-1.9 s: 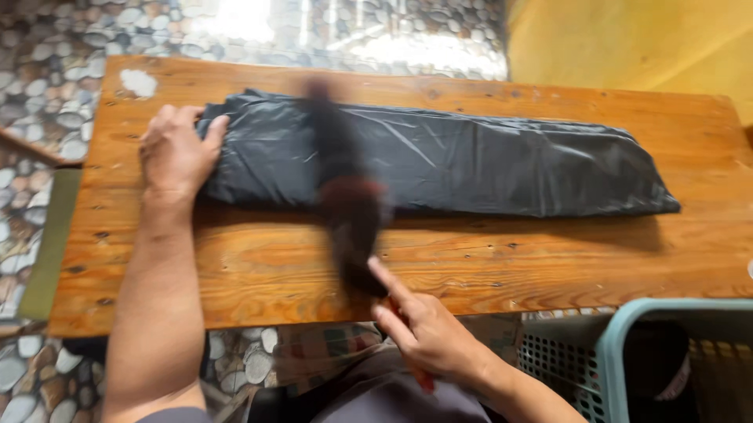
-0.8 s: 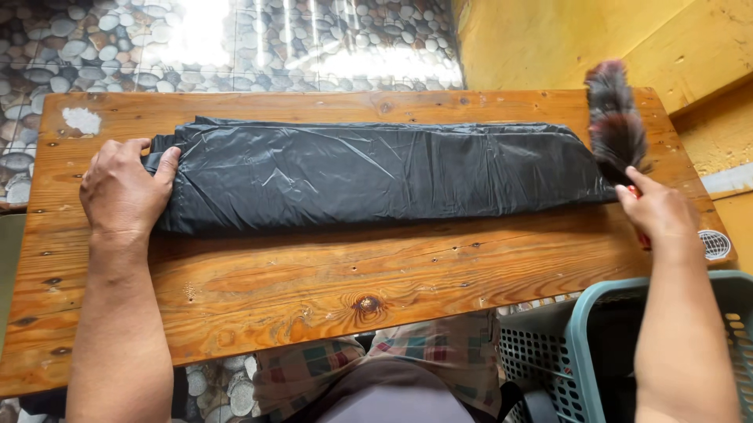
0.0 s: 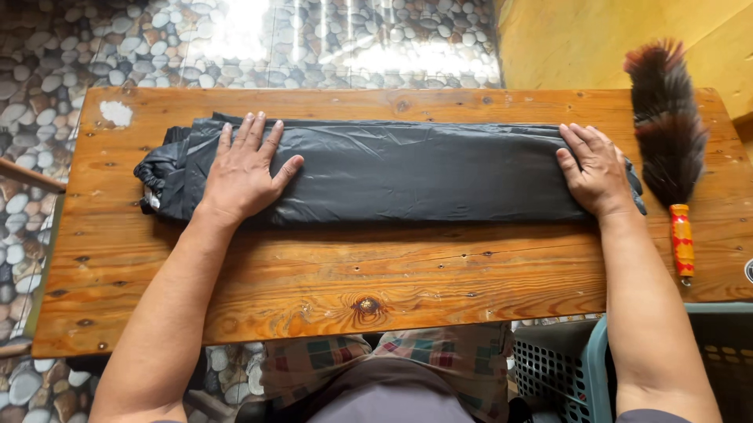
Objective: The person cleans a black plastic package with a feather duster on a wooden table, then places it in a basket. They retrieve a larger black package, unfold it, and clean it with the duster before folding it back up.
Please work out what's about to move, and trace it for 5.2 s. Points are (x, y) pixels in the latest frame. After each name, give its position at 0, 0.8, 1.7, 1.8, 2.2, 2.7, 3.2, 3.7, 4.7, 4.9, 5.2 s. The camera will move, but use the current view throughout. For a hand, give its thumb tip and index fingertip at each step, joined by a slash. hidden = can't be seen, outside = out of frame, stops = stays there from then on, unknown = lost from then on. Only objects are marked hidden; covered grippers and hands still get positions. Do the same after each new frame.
folded black plastic garment: (394, 172) (399, 174) (420, 190) (421, 188) (439, 115) (414, 186) (393, 186) (401, 187) (399, 195) (405, 190) (403, 188)
feather duster with orange handle: (673, 162) (673, 162) (673, 162) (673, 162) (673, 162) (640, 179) (607, 195) (306, 260) (676, 248) (386, 280) (294, 284)
left hand: (299, 161)/(279, 124) (245, 149)/(229, 122) (276, 162)/(253, 141) (274, 161)/(254, 141) (247, 140)/(213, 144) (257, 246)/(236, 206) (233, 238)/(196, 195) (197, 225)/(171, 189) (274, 229)/(256, 185) (255, 221)/(240, 174) (247, 226)/(225, 168)
right hand: (561, 155)/(562, 129) (576, 149)/(575, 131) (544, 166)/(560, 149) (546, 166)/(557, 149) (623, 139)/(640, 139) unknown

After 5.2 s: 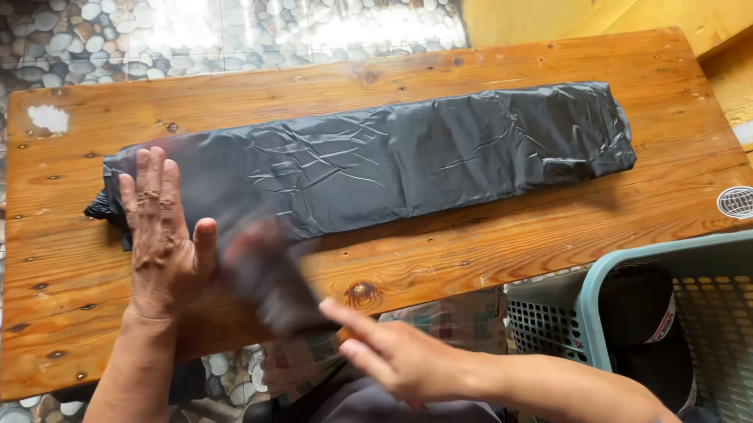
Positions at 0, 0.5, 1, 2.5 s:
folded black plastic garment: (376, 165) (352, 173) (381, 167) (377, 161)
feather duster with orange handle: (273, 282) (622, 167) (707, 97) (642, 43)
left hand: (210, 227)/(174, 166) (227, 225)/(199, 181) (272, 207)/(245, 155) (226, 167)/(189, 129)
right hand: (353, 344)/(333, 294) (631, 225)/(639, 204) (664, 153)/(685, 142) (562, 103)/(555, 85)

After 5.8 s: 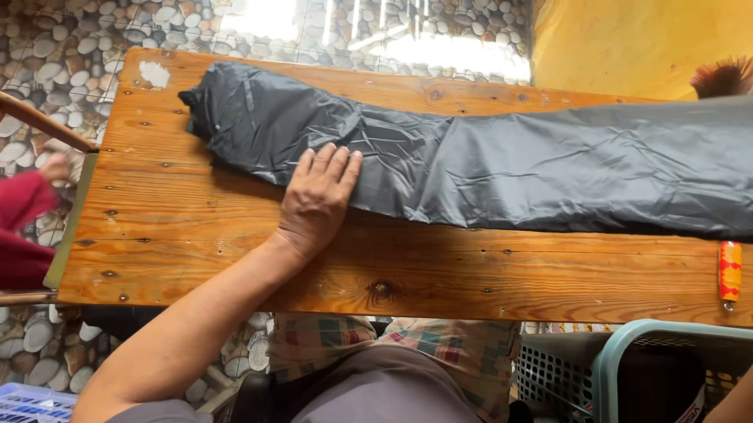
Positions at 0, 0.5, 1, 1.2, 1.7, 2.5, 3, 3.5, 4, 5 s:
folded black plastic garment: (494, 167) (492, 191) (445, 198) (451, 176) (427, 179) (424, 178) (424, 177) (428, 177) (435, 171) (421, 175)
left hand: (344, 178)/(358, 157) (298, 160)/(311, 153) (279, 166)/(286, 153) (288, 125)/(282, 117) (326, 131)/(308, 108) (291, 135)/(278, 108) (459, 190)/(463, 139) (422, 164)/(415, 121) (294, 140)/(277, 104) (291, 143)/(276, 108)

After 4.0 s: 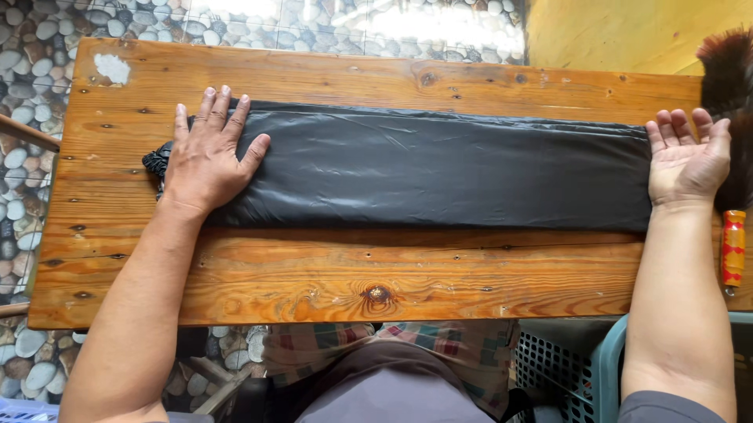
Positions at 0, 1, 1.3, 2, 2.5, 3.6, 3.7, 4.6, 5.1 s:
folded black plastic garment: (424, 168) (409, 174) (411, 178) (417, 179) (425, 180) (457, 185) (463, 185) (461, 185) (469, 181)
left hand: (267, 142)/(247, 101) (265, 145)/(246, 105) (250, 141)/(245, 104) (218, 140)/(179, 101) (191, 212)/(165, 208) (253, 214)/(231, 168) (256, 219)/(239, 166) (272, 233)/(279, 169) (318, 165)/(308, 130)
right hand: (727, 124)/(699, 116) (481, 166)/(497, 127) (276, 181)/(282, 135) (258, 176)/(258, 135) unknown

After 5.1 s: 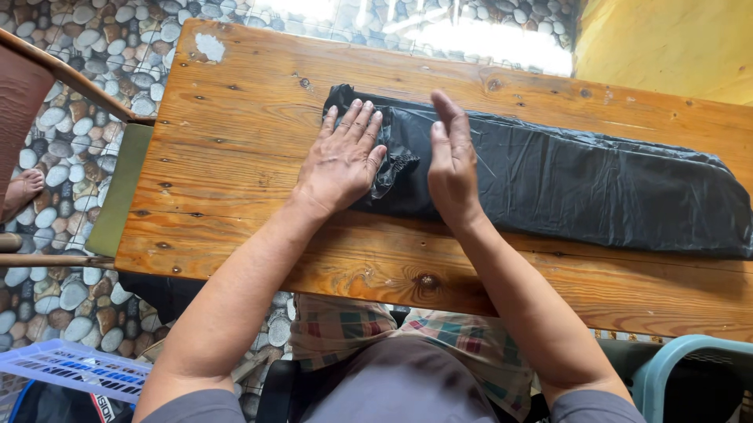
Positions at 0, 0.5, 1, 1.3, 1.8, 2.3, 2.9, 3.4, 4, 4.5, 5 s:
folded black plastic garment: (532, 179) (535, 179) (538, 179) (533, 182) (541, 185) (556, 188) (570, 191) (573, 186) (573, 185) (572, 184) (579, 183)
left hand: (386, 149)/(380, 116) (372, 161)/(379, 117) (331, 135)/(319, 89) (349, 168)/(320, 162) (371, 175)/(342, 155) (379, 180)/(361, 145) (421, 205)/(423, 153) (418, 217)/(420, 163) (402, 210)/(421, 161) (399, 212)/(426, 169) (475, 160)/(470, 122)
right hand: (435, 131)/(432, 96) (350, 158)/(370, 122) (354, 158)/(367, 121) (361, 161)/(369, 122) (375, 153)/(380, 115) (391, 142)/(397, 100) (451, 134)/(450, 127) (451, 147)/(464, 126) (462, 150)/(484, 126) (459, 163)/(466, 127) (460, 170)/(469, 134)

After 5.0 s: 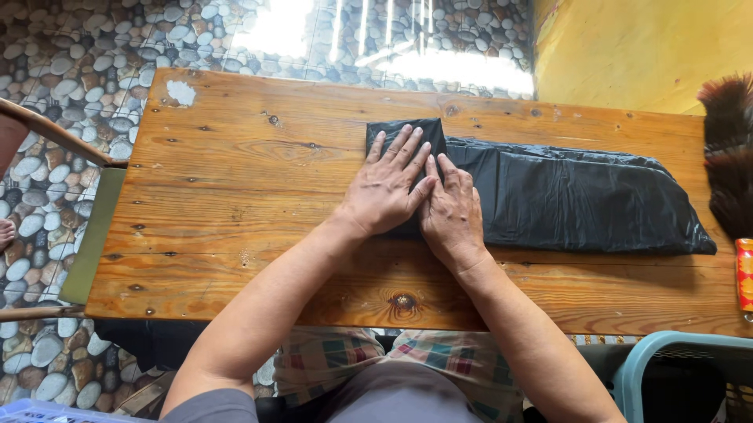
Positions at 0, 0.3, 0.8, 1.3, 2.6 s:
left hand: (435, 182)/(429, 147) (436, 185)/(426, 152) (448, 137)/(440, 123) (446, 130)/(433, 128) (431, 179)/(437, 172)
right hand: (424, 192)/(429, 158) (425, 193)/(429, 162) (424, 188)/(431, 157) (420, 192)/(433, 160) (453, 208)/(455, 174)

